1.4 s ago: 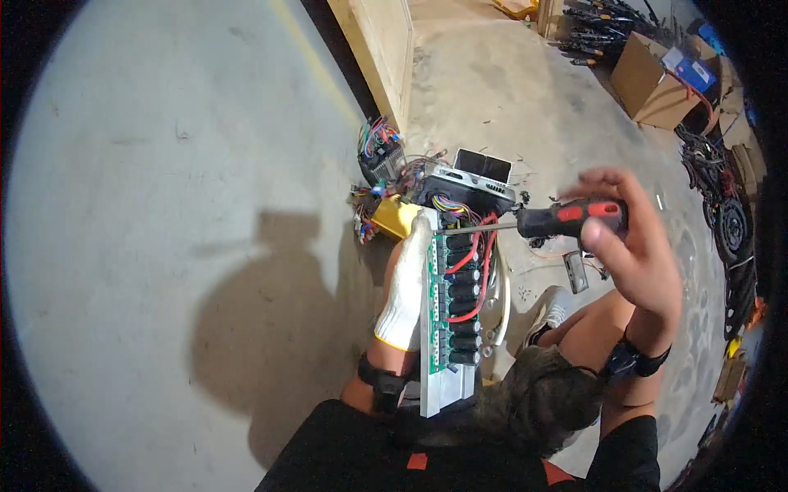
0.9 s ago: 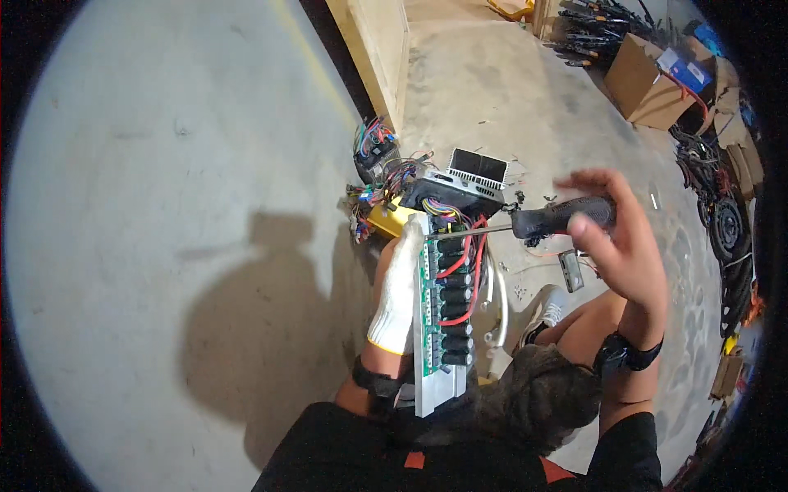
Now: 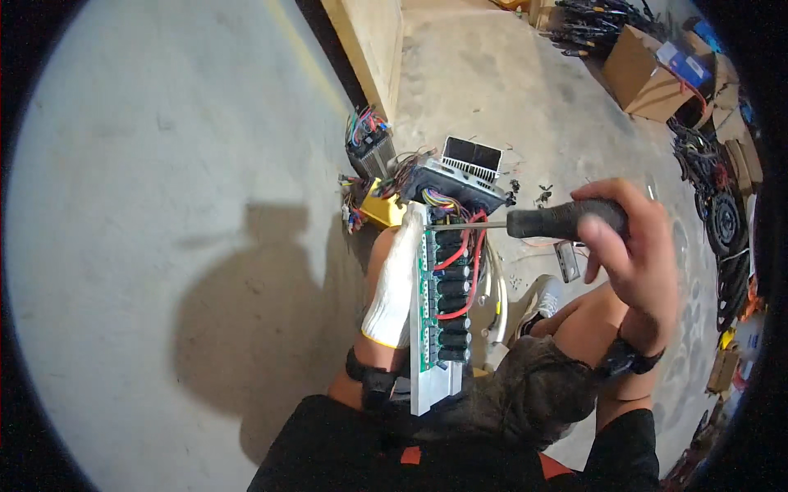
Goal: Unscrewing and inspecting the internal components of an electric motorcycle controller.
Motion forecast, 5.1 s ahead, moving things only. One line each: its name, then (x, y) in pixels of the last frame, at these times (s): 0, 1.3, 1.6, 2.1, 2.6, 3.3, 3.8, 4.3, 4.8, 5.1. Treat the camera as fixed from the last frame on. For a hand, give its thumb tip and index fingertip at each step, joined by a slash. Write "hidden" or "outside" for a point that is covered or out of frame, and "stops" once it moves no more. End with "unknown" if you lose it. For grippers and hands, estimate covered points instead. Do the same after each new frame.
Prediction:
controller circuit board with wires and end cap: (446, 280) (426, 284) (406, 284) (395, 263) (405, 256) (430, 279) (447, 275) stops
red and black screwdriver: (539, 223) (558, 189) hidden hidden hidden hidden hidden (549, 261) (546, 256) (544, 254)
left hand: (413, 212)/(449, 220) (368, 222)/(416, 213) (337, 234)/(384, 216) (323, 236)/(379, 210) (342, 230)/(399, 209) (372, 220)/(422, 207) (406, 220)/(441, 209) (415, 229)/(447, 213) (419, 227)/(451, 213) (413, 226)/(444, 211)
right hand: (580, 231)/(578, 205) (547, 124)/(549, 149) (486, 253)/(495, 249) (472, 267)/(479, 263) (475, 267)/(478, 266) (497, 188)/(499, 189) (460, 288)/(465, 277) (468, 291)/(467, 284) (467, 290)/(467, 281) (465, 287)/(461, 278)

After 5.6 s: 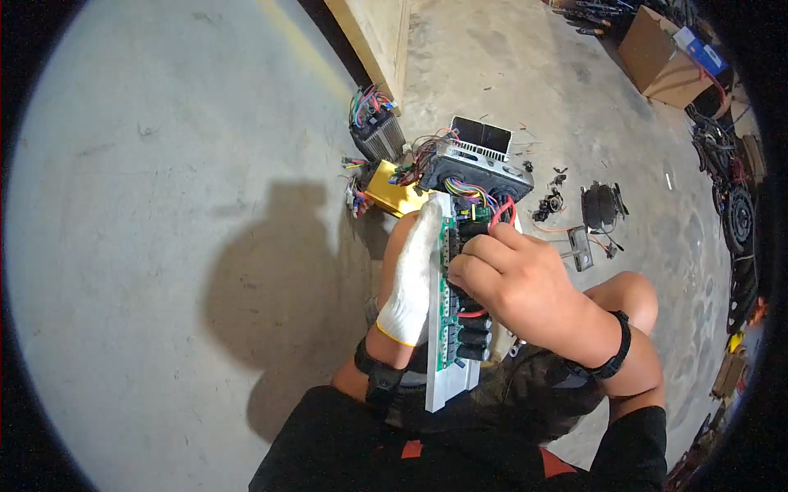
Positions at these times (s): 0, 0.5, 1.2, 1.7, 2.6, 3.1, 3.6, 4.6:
controller circuit board with wires and end cap: (451, 268) (452, 267) (453, 266) (457, 263) (455, 253) (460, 255) stops
red and black screwdriver: (568, 255) (570, 263) (571, 297) hidden hidden hidden hidden hidden
left hand: (420, 210)/(457, 194) (430, 207)/(464, 206) (433, 225)/(459, 200) (415, 228)/(447, 201) (412, 219)/(445, 193) (418, 212)/(451, 195) (416, 217)/(451, 199) (424, 205)/(460, 196)
right hand: (473, 285)/(465, 271) (471, 281)/(471, 270) (472, 294)/(476, 283) (468, 295)/(466, 284) (478, 286)/(467, 265) (473, 285)/(468, 274) stops

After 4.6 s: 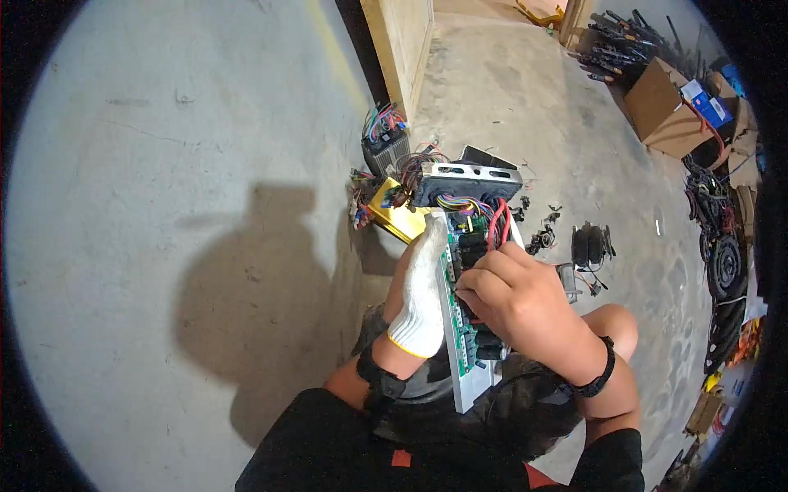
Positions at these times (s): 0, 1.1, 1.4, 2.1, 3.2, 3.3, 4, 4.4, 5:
controller circuit board with wires and end cap: (461, 269) (461, 272) (465, 272) (472, 283) stops
red and black screwdriver: hidden hidden hidden (625, 243) (581, 260) (579, 260) (565, 257) (555, 258) (545, 261)
left hand: (432, 219)/(466, 215) (429, 228)/(465, 215) (433, 222)/(472, 215) (414, 213)/(471, 212) (410, 213)/(469, 207) (412, 212)/(468, 205) (424, 213)/(480, 204) (421, 214)/(470, 201) (425, 207)/(479, 199)
right hand: (473, 298)/(470, 287) (473, 297)/(475, 291) (474, 296)/(490, 292) (680, 173)/(671, 187) (608, 240)/(656, 177) (607, 243)/(658, 181) (592, 251)/(661, 190) (647, 283)/(673, 174) (632, 302)/(611, 177)

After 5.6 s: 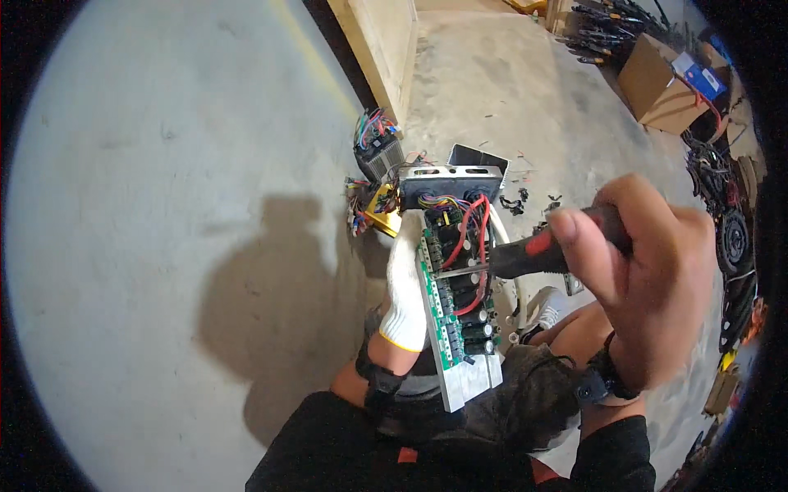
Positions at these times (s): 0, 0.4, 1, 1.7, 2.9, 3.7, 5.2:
red and black screwdriver: (522, 257) (506, 249) (517, 250) (509, 233) (455, 292) (466, 267) (461, 288)
left hand: (408, 206)/(460, 196) (408, 204)/(457, 190) (408, 204)/(464, 201) (408, 208)/(458, 201) (423, 210)/(464, 203) (414, 206)/(466, 205) (422, 213)/(460, 203)
right hand: (528, 246)/(604, 226) (548, 308)/(524, 168) (523, 252)/(577, 221) (535, 164)/(549, 194) (585, 446)/(548, 401) (568, 293)/(548, 265) (542, 410)/(528, 390)

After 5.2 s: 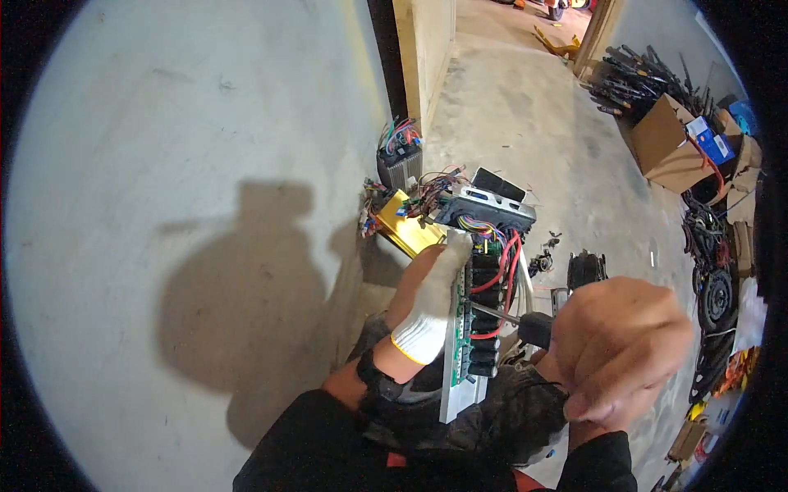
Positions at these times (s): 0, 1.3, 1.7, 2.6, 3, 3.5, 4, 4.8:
red and black screwdriver: (537, 330) (551, 302) (538, 345) (548, 303) (541, 326) (531, 338) (529, 347) (547, 322)
right hand: (599, 424)/(577, 412) (641, 266)/(621, 250) (585, 444)/(565, 438) (660, 260)/(632, 271) (659, 356)/(611, 338) (590, 420)/(556, 419) (550, 466)/(525, 468) (669, 335)/(608, 296)

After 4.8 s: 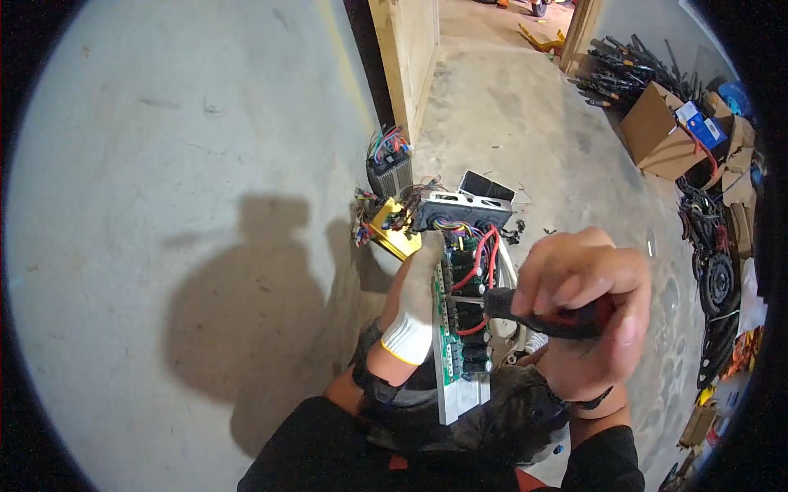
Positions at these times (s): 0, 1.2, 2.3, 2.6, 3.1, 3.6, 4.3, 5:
red and black screwdriver: (512, 305) (503, 308) (493, 323) (504, 320) (528, 298) (504, 334) (511, 316) (522, 304)
left hand: (431, 229)/(473, 230) (436, 230)/(477, 234) (443, 234)/(486, 241) (442, 231)/(486, 240) (439, 229)/(482, 235) (448, 230)/(488, 239) (442, 232)/(480, 237) (436, 232)/(478, 238)
right hand: (642, 310)/(576, 278) (620, 332)/(559, 349) (558, 441)/(536, 438) (564, 378)/(538, 393) (616, 246)/(599, 235) (550, 431)/(523, 436) (568, 361)/(554, 371) (618, 262)/(551, 236)

